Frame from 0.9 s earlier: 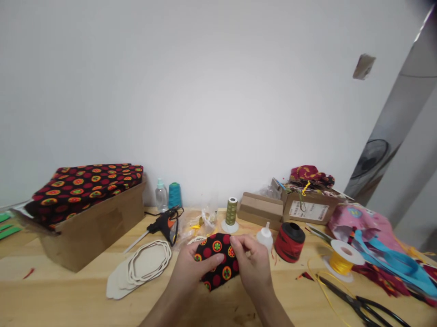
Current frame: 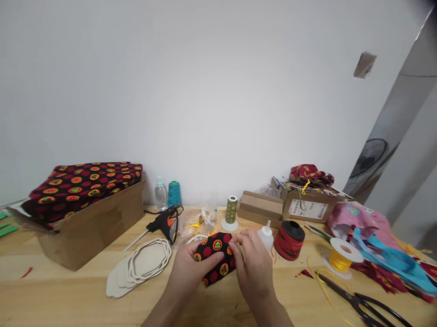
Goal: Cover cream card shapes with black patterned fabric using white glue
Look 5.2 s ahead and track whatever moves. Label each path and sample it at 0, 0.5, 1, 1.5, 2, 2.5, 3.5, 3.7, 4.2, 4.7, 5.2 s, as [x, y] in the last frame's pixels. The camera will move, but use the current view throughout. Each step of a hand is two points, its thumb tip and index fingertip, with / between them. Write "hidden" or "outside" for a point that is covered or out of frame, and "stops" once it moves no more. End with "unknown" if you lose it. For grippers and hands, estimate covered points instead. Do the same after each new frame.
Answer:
black patterned fabric piece: [216, 258] [217, 258] [213, 254] [218, 258] [213, 253] [211, 252] [220, 243] [227, 255] [225, 255] [219, 264] [220, 266]
left hand: [224, 253]/[220, 249] [225, 254]/[221, 250] [219, 245]/[216, 241] [227, 254]/[222, 249] [218, 244]/[214, 240] [216, 242]/[214, 239] [216, 246]/[217, 228] [222, 255]/[226, 233] [222, 254]/[226, 246] [217, 246]/[217, 244] [219, 247]/[220, 246]
right hand: [238, 241]/[234, 247] [237, 239]/[233, 246] [262, 239]/[264, 235] [237, 241]/[233, 246] [250, 240]/[252, 233] [227, 247]/[224, 251] [235, 249]/[241, 228] [232, 246]/[235, 233] [227, 252]/[230, 245] [223, 253]/[224, 253] [225, 247]/[222, 252]

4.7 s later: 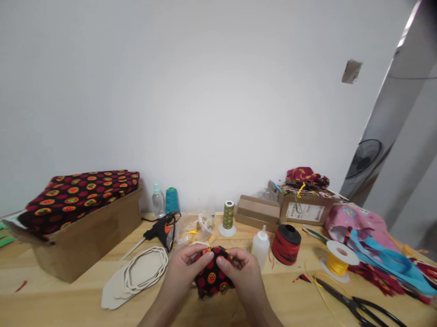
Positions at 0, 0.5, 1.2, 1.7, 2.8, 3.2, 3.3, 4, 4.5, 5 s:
black patterned fabric piece: [214, 271] [215, 273] [217, 269] [221, 279] [224, 274] [225, 271] [226, 271] [220, 280] [221, 277] [219, 280]
left hand: [213, 253]/[213, 251] [215, 254]/[215, 253] [217, 257]/[220, 252] [222, 268]/[220, 260] [223, 271]/[223, 261] [216, 256]/[216, 255] [215, 252]/[217, 255] [213, 250]/[216, 258] [218, 258]/[217, 253] [209, 245]/[217, 261]
right hand: [218, 259]/[219, 259] [220, 254]/[218, 258] [223, 253]/[220, 251] [222, 258]/[217, 257] [224, 255]/[228, 249] [227, 252]/[231, 249] [227, 252]/[231, 249] [221, 257]/[222, 253] stops

